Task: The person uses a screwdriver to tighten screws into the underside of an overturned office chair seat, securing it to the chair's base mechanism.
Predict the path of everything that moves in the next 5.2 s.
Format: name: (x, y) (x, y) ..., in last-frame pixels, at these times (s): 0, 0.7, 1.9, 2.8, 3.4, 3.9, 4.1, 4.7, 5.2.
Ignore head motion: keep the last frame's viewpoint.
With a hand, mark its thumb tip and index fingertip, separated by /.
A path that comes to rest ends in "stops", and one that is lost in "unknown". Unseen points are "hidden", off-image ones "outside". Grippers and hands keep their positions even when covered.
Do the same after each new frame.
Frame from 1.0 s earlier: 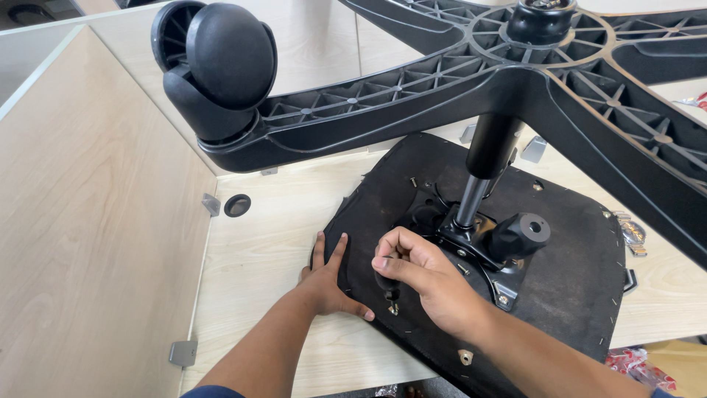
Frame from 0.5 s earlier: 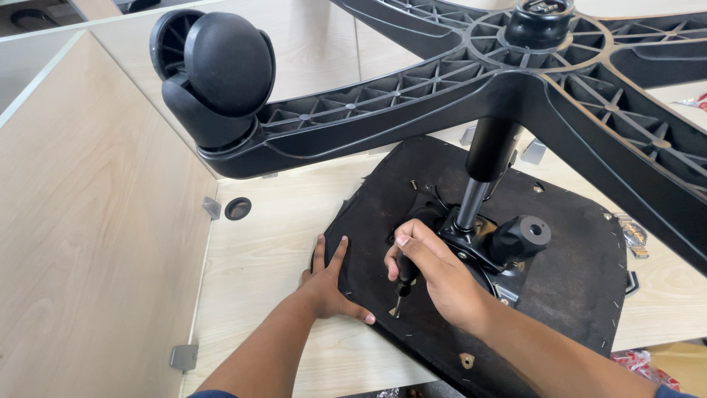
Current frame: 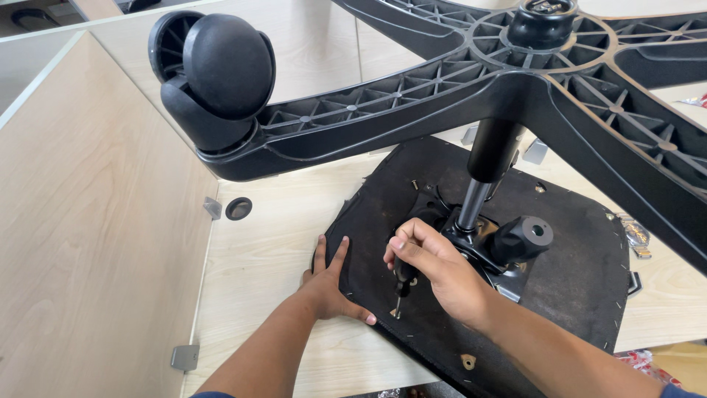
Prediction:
right hand: (398, 236)/(397, 255) (390, 243)/(382, 267) (417, 226)/(410, 254) (394, 254)/(389, 264) (412, 226)/(392, 249) (392, 233)/(386, 256) (393, 227)/(389, 266) (404, 224)/(398, 244) (401, 232)/(395, 271)

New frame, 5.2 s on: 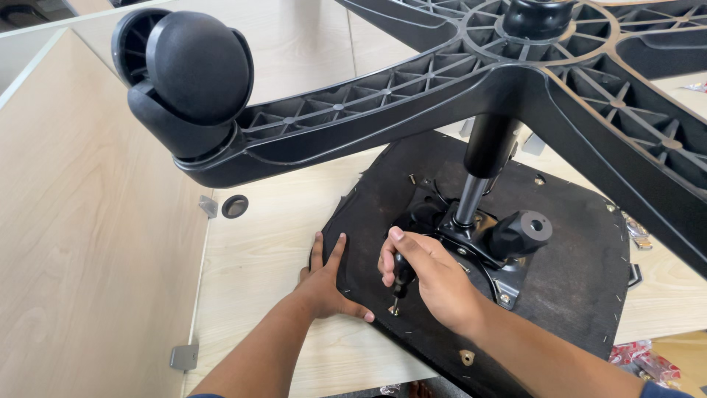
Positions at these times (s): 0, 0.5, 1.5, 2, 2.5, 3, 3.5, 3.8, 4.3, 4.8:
black-handled screwdriver: (401, 279) (392, 284) (385, 287) (399, 281) (388, 283) (384, 288) (395, 275) (389, 283) stops
right hand: (396, 230)/(391, 270) (374, 251)/(378, 267) (371, 256)/(356, 264) (383, 245)/(394, 252) (370, 252)/(370, 270) (366, 262)/(371, 265) (384, 232)/(377, 262) (366, 253)/(379, 260) (379, 241)/(372, 270) (373, 253)/(375, 270)

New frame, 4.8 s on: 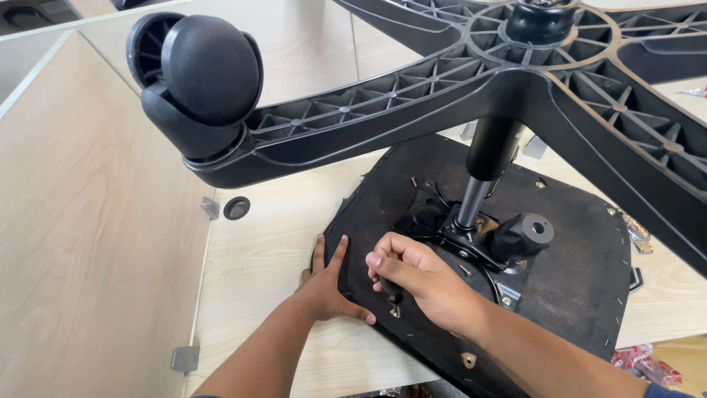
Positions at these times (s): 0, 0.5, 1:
black-handled screwdriver: (393, 290) (394, 279) (402, 273)
right hand: (376, 255)/(377, 272) (374, 238)/(383, 252) (392, 224)/(391, 255)

